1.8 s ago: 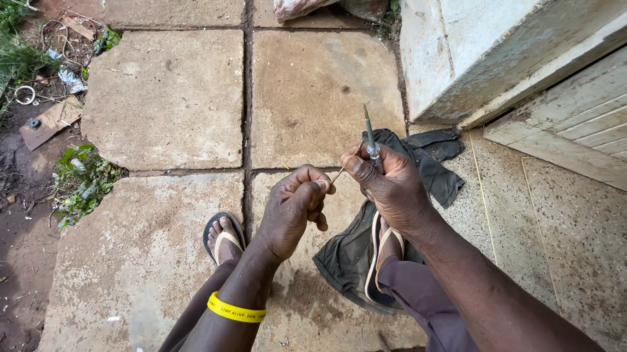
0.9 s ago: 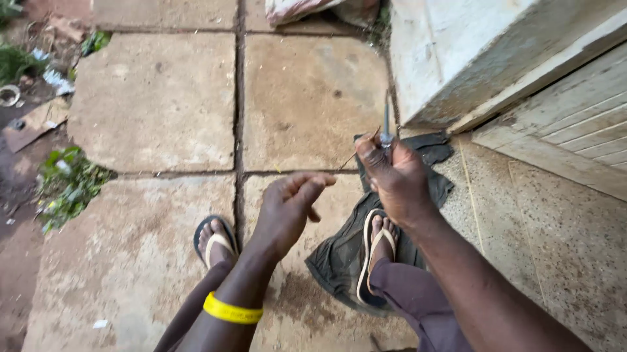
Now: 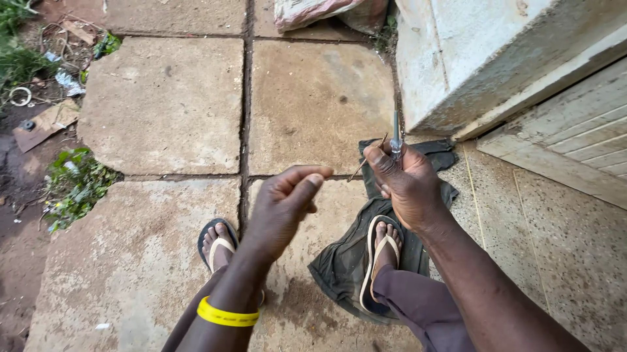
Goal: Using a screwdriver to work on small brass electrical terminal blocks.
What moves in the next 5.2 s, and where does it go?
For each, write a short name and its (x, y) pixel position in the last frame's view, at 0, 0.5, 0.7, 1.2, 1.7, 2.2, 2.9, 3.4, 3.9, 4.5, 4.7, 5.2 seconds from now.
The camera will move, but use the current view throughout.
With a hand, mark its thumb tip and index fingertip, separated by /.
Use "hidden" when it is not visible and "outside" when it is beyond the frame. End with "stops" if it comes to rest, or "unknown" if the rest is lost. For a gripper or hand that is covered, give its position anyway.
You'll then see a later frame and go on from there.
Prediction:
clear-handled tester screwdriver: (396, 139) (381, 141) (378, 145) (381, 144) (355, 176) (366, 163) (374, 157) (376, 155) (343, 168) (326, 192) stops
short thin copper wire: (366, 158) (354, 162) (351, 165) (355, 169) (337, 179) (341, 172) (347, 168) (344, 166) (313, 182) hidden hidden hidden
small white and brass terminal block: hidden (318, 195) (314, 194) (306, 180) (306, 180) (315, 180) (317, 184) (323, 182) (297, 167) (286, 168) (285, 167) (293, 169)
left hand: (321, 178)/(330, 174) (345, 185)/(337, 180) (340, 185)/(334, 190) (291, 165)/(314, 178) (302, 186)/(305, 174) (313, 183)/(319, 172) (322, 190)/(322, 179) (329, 191)/(327, 178) (297, 173)/(301, 162) (274, 160)/(292, 164) (271, 159)/(289, 160) (282, 163)/(291, 159)
right hand: (373, 153)/(371, 158) (358, 157)/(357, 162) (354, 160)/(354, 164) (360, 160)/(364, 166) (344, 195)/(343, 189) (347, 185)/(352, 183) (354, 179)/(358, 175) (355, 176)/(356, 171) (332, 182)/(336, 176) (343, 207)/(333, 188) (338, 206)/(331, 189) (342, 202)/(332, 192)

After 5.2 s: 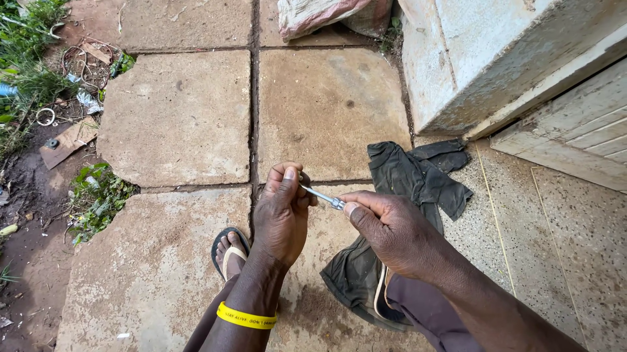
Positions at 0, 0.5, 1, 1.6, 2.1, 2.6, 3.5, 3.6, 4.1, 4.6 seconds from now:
left hand: (287, 173)/(297, 169) (286, 173)/(294, 169) (281, 172)/(303, 168) (287, 170)/(304, 188) (289, 173)/(308, 187) (286, 172)/(300, 190) (288, 173)/(304, 190) (286, 175)/(304, 190) (296, 178)/(307, 197) (288, 173)/(304, 189)
right hand: (348, 210)/(338, 200) (333, 215)/(327, 206) (348, 203)/(335, 199) (348, 203)/(336, 198) (350, 201)/(331, 211) (337, 211)/(330, 192) (334, 208)/(333, 191) (333, 210)/(332, 191) (347, 200)/(335, 217) (351, 196)/(333, 186)

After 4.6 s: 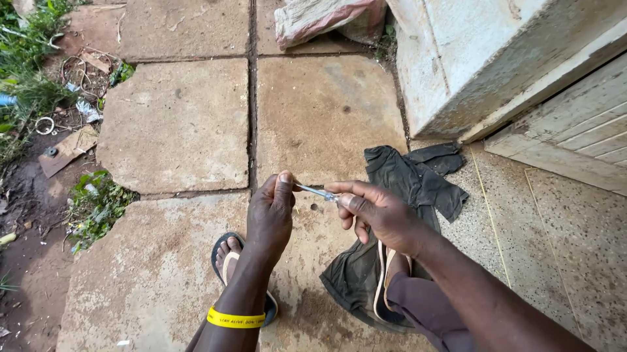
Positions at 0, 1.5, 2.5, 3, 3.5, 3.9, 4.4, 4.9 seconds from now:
clear-handled tester screwdriver: (326, 195) (319, 195) (348, 174) (344, 179) (337, 185) (358, 168) (355, 175) (340, 193)
short thin copper wire: hidden hidden hidden hidden hidden (331, 206) (341, 212) (314, 190)
small white and brass terminal block: hidden hidden (295, 184) (294, 181) (312, 180) (302, 185) hidden hidden
left hand: (285, 177)/(301, 192) (282, 178)/(298, 193) (280, 175)/(316, 188) (281, 175)/(318, 184) (299, 178)/(326, 181) (295, 185)/(310, 179) (321, 190)/(324, 192) (301, 180)/(304, 183)
right hand: (347, 197)/(329, 189) (330, 205)/(333, 191) (330, 194)/(329, 193) (335, 190)/(326, 207) (315, 201)/(310, 202) (338, 182)/(331, 183) (329, 195)/(340, 192) (322, 202)/(330, 194)

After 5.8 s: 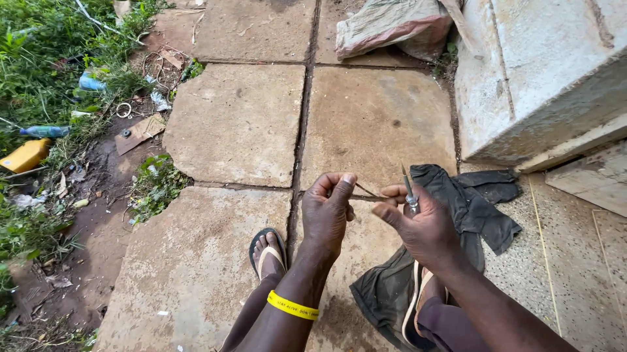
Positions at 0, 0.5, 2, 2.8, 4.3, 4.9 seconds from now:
clear-handled tester screwdriver: (409, 195) (398, 204) (396, 198) (417, 188) (390, 198) (381, 205)
short thin copper wire: (368, 192) (366, 190) (358, 189) (379, 194) (364, 205) (360, 210)
left hand: (351, 177)/(353, 182) (349, 176)/(350, 181) (338, 172)/(339, 177) (362, 183)/(373, 179) (327, 181)/(352, 187) (334, 191)/(348, 188)
right hand: (377, 210)/(383, 198) (379, 204)/(388, 208) (378, 202)/(377, 216) (399, 195)/(391, 213) (379, 218)/(389, 223) (376, 220)/(394, 224)

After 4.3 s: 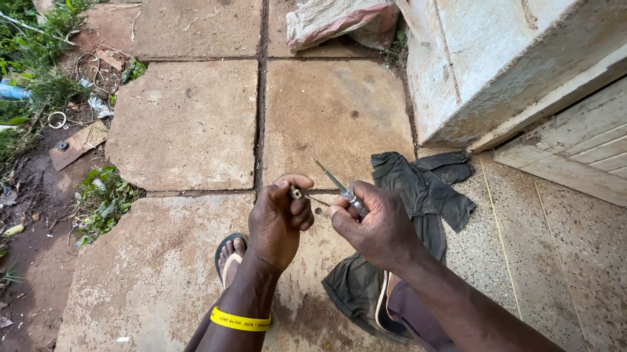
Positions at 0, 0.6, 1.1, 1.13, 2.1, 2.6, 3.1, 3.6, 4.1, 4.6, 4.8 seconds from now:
clear-handled tester screwdriver: (344, 191) (334, 199) (333, 198) (332, 198) (350, 186) (345, 189) (346, 186) (364, 173) (361, 167) (356, 172) (354, 171)
short thin copper wire: (318, 200) (314, 206) (315, 206) (315, 206) (329, 198) (329, 199) (328, 196) (354, 182) stops
small white and brass terminal block: (296, 193) (297, 196) (300, 197) (300, 197) (304, 197) (306, 198) (307, 197) (306, 199) (317, 220) hidden hidden
left hand: (280, 179)/(306, 184) (288, 189)/(302, 184) (291, 192)/(307, 177) (291, 192)/(307, 177) (293, 192)/(302, 190) (296, 193)/(305, 192) (297, 192)/(306, 190) (294, 183)/(312, 196) (317, 191)/(339, 217) (326, 200)/(342, 220) (333, 203)/(342, 215)
right hand: (335, 212)/(345, 216) (331, 214)/(348, 216) (333, 212)/(348, 214) (333, 212)/(349, 214) (331, 208)/(333, 201) (326, 206)/(331, 200) (328, 201)/(331, 196) (343, 190)/(343, 190) (356, 189)/(350, 188) (353, 191)/(349, 192) (349, 188)/(346, 191)

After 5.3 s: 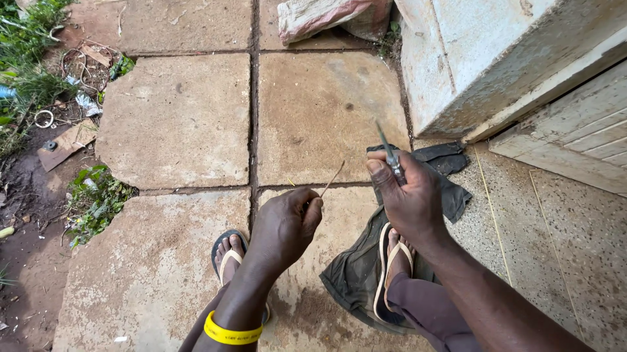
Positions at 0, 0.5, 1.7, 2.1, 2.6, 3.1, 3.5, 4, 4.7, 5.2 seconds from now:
clear-handled tester screwdriver: (391, 156) (343, 205) (354, 199) (355, 215) (387, 178) (339, 197) (341, 189) (338, 194) (327, 195) (327, 196)
short thin copper wire: (332, 179) (330, 207) (333, 212) (326, 201) (315, 187) (317, 194) (319, 200) (321, 202) hidden hidden
left hand: (318, 200)/(317, 203) (323, 212)/(319, 211) (326, 199)/(316, 208) (305, 187)/(299, 201) (290, 178)/(291, 197) (314, 190)/(322, 200) (295, 202)/(312, 187) (297, 203)/(307, 192) (302, 202)/(309, 194) (308, 204)/(314, 199)
right hand: (372, 167)/(372, 161) (337, 216)/(346, 209) (352, 209)/(346, 232) (342, 222)/(339, 197) (367, 193)/(364, 212) (326, 207)/(332, 204) (329, 206)/(324, 197) (330, 205)/(332, 201) (328, 207)/(329, 197) (328, 207)/(334, 201)

